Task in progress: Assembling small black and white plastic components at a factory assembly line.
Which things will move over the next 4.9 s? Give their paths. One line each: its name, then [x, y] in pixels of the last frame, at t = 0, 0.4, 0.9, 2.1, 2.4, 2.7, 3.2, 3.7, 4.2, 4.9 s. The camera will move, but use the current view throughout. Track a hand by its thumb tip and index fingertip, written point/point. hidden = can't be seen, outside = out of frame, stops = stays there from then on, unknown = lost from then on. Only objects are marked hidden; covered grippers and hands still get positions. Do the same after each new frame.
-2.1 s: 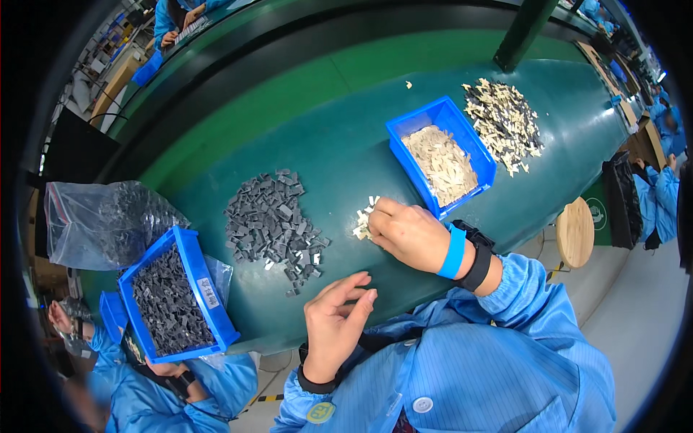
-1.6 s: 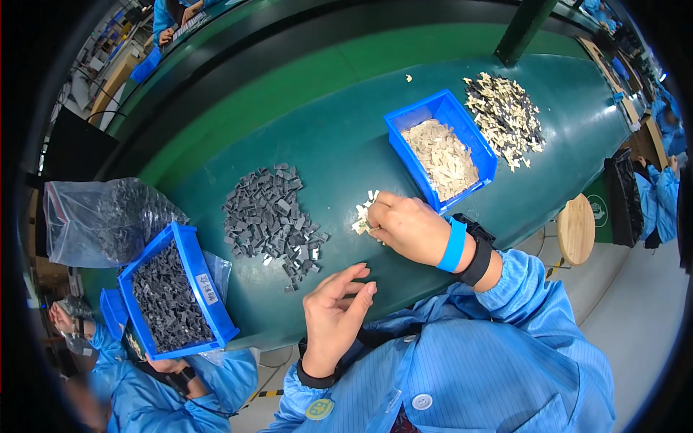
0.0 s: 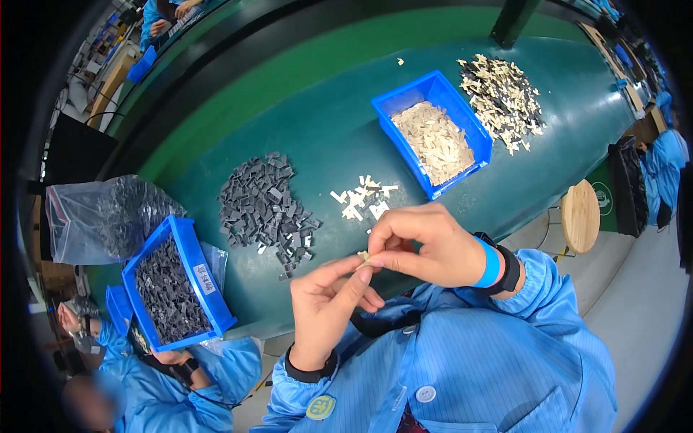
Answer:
small black adhesive flex strip: [364, 257] [360, 275] [346, 270] [348, 272] [337, 271] [323, 282] [359, 292] [369, 299] [411, 241] [400, 249]
left hand: [361, 267]/[363, 250] [359, 281]/[363, 275] [345, 283]/[351, 276] [351, 283]/[345, 266] [325, 284]/[327, 272] [326, 288]/[318, 277] [354, 304]/[358, 305] [356, 303]/[356, 297] [372, 281]/[377, 262] [309, 266]/[304, 251]
right hand: [378, 255]/[381, 246] [374, 277]/[369, 267] [379, 260]/[375, 261] [359, 278]/[349, 276] [381, 252]/[375, 246] [459, 136]/[463, 134] [390, 261]/[387, 255] [374, 293]/[375, 286] [418, 237]/[422, 235] [410, 245]/[414, 243]

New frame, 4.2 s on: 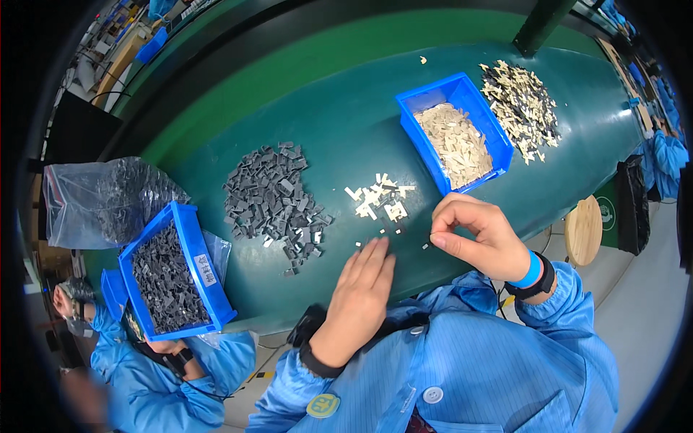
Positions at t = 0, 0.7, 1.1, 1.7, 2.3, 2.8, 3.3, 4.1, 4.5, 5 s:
small black adhesive flex strip: [428, 244] [417, 252] [405, 254] [365, 276] [377, 272] [372, 275] [372, 278] [373, 282] [371, 284] hidden
left hand: [381, 281]/[387, 262] [316, 262]/[313, 247] [306, 248]/[301, 238] [338, 291]/[361, 274] [359, 299]/[354, 272] [366, 299]/[360, 270] [368, 301]/[362, 272] [371, 303]/[365, 276] [365, 302]/[363, 280] [365, 305]/[356, 283]
right hand: [436, 241]/[439, 239] [427, 248]/[431, 247] [415, 251]/[418, 249] [377, 304]/[375, 277] [388, 284]/[391, 272] [381, 285]/[385, 279] [379, 289]/[386, 281] [379, 293]/[388, 281] [377, 292]/[386, 277] [382, 291]/[374, 272]

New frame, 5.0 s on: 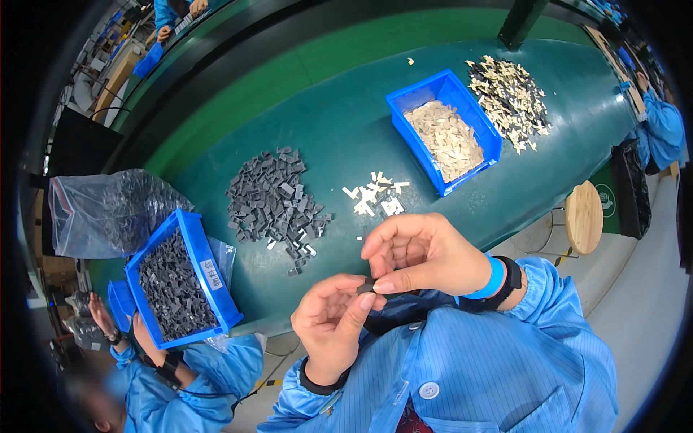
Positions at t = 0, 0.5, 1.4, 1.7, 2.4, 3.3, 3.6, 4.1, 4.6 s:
dark gray plastic housing: [366, 287] [374, 289] [370, 278] [302, 286] hidden hidden hidden hidden hidden
small black adhesive flex strip: hidden hidden hidden hidden hidden [393, 274] [379, 276] [378, 281] [367, 272]
left hand: [366, 296]/[357, 275] [377, 295]/[358, 264] [346, 286]/[363, 278] [276, 297]/[282, 285] [291, 296]/[283, 277] [367, 290]/[368, 268] [381, 292]/[387, 273] [378, 289]/[379, 275] [364, 286]/[372, 277]
right hand: [381, 280]/[373, 262] [383, 290]/[371, 272] [370, 286]/[368, 259] [389, 242]/[392, 230] [383, 246]/[377, 236] [406, 277]/[398, 271] [394, 279]/[381, 269] [390, 285]/[380, 271] [397, 257]/[392, 256]

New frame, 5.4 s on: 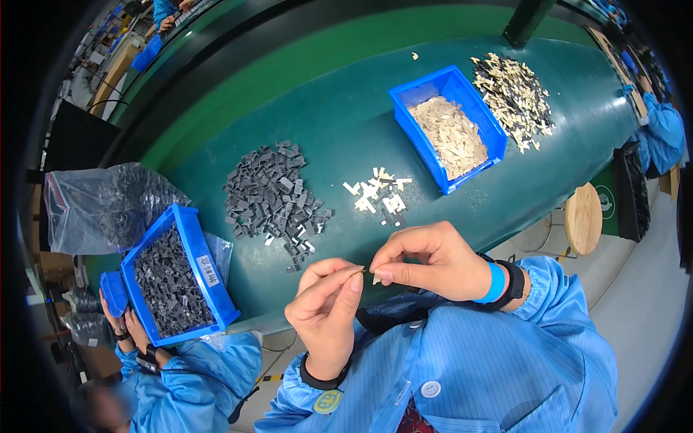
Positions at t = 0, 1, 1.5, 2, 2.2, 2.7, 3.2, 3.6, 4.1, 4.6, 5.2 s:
small black adhesive flex strip: [363, 272] [344, 279] [379, 295] [383, 300] [382, 242] [390, 236] [389, 245] [352, 272] [381, 296] [379, 266] [367, 265]
dark gray plastic housing: hidden hidden hidden hidden hidden [293, 274] [295, 267] [364, 311] [373, 306] [368, 287] [364, 280]
left hand: [361, 280]/[358, 267] [346, 284]/[339, 277] [370, 311]/[384, 309] [374, 310]/[376, 310] [340, 287]/[317, 272] [298, 272]/[288, 262] [298, 275]/[295, 268] [367, 315]/[352, 300] [363, 317]/[368, 276] [366, 302]/[359, 274] [369, 291]/[360, 265]
right hand: [383, 275]/[375, 272] [482, 120]/[484, 118] [398, 281]/[393, 273] [390, 305]/[390, 295] [389, 242]/[391, 239] [400, 235]/[402, 233] [398, 250]/[399, 238] [376, 316]/[363, 270] [388, 306]/[382, 286] [390, 284]/[384, 264] [381, 273]/[379, 267]

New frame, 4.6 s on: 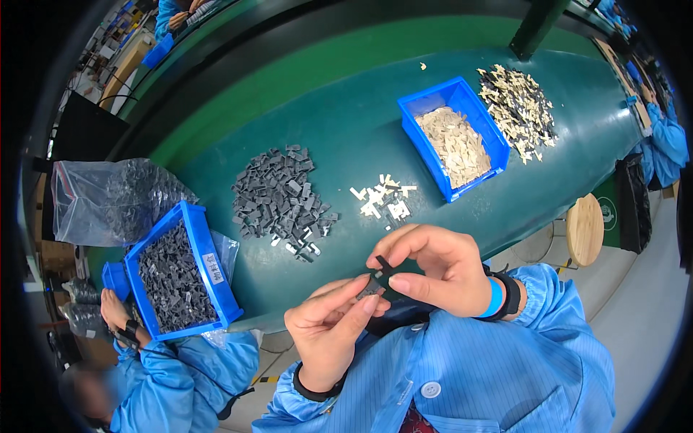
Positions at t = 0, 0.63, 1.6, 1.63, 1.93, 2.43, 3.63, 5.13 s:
small black adhesive flex strip: [383, 267] [371, 267] [373, 272] [373, 272] [374, 271] [372, 277] hidden hidden
left hand: [369, 303]/[363, 276] [372, 292]/[364, 267] [371, 295]/[366, 273] [372, 295]/[366, 273] [373, 296]/[365, 273] [366, 294]/[363, 274] [375, 298]/[371, 272] [240, 303]/[225, 284]
right hand: [393, 286]/[388, 266] [384, 275]/[383, 270] [379, 282]/[384, 274] [379, 282]/[385, 274] [379, 283]/[386, 271] [381, 288]/[389, 276] [378, 293]/[389, 288] [405, 237]/[406, 229]

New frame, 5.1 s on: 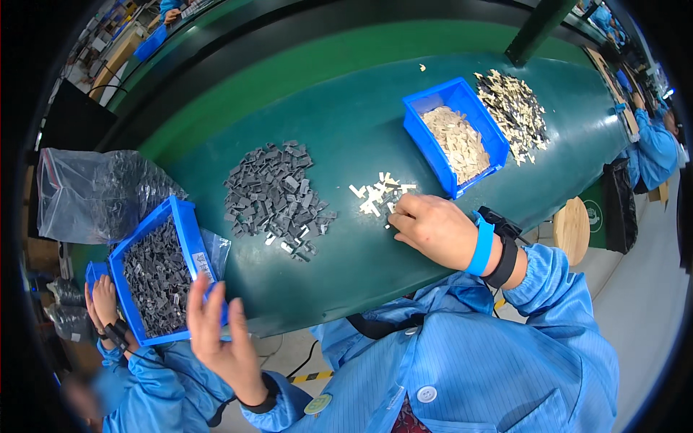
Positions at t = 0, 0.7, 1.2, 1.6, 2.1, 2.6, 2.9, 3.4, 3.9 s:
small black adhesive flex strip: hidden [401, 293] [395, 285] [382, 280] [381, 283] [376, 272] [375, 274] [373, 277] [376, 272]
left hand: [234, 305]/[217, 285] [339, 286]/[336, 269] [392, 299]/[398, 280] [378, 290]/[385, 282] [378, 291]/[380, 280] [372, 286]/[379, 277] [373, 288]/[377, 279] [368, 286]/[366, 272] [374, 283]/[370, 267]
right hand: [404, 236]/[405, 228] [416, 294]/[406, 285] [407, 280]/[398, 276] [400, 283]/[393, 267] [394, 287]/[390, 274] [401, 279]/[392, 277] [398, 278]/[387, 275] [393, 280]/[383, 278] [390, 278]/[374, 275]

